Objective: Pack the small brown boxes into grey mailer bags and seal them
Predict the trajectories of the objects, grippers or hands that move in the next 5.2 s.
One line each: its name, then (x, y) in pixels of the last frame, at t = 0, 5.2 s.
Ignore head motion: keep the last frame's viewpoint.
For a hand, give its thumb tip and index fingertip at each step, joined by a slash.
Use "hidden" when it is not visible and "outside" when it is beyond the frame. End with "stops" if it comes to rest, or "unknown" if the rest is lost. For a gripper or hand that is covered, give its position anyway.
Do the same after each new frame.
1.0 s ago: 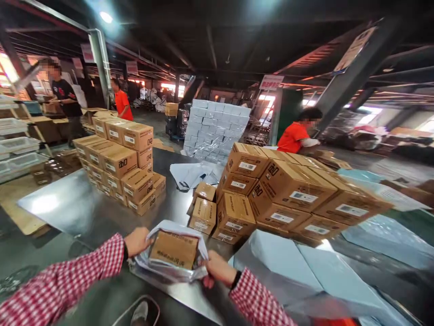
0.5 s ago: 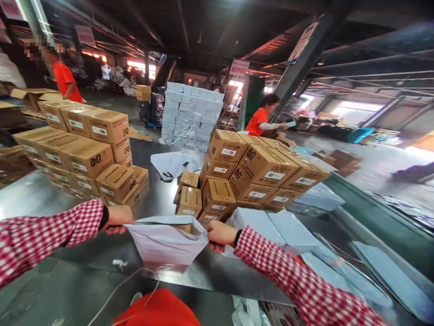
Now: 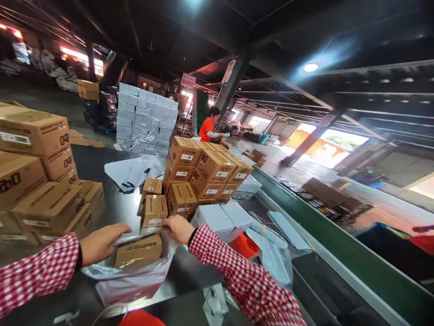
grey plastic mailer bag: (132, 274) (122, 251)
left hand: (116, 249)/(129, 237) (101, 243)/(96, 237)
right hand: (168, 232)/(160, 230) (99, 248)/(105, 243)

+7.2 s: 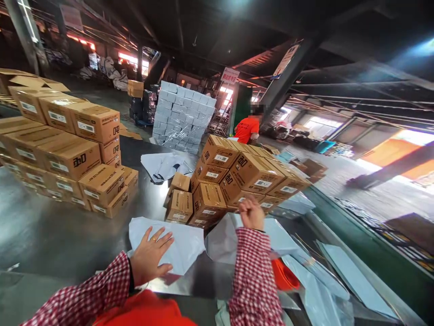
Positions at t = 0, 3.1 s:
grey plastic mailer bag: (167, 246) (169, 159)
right hand: (248, 194)/(240, 196) (212, 206)/(210, 201)

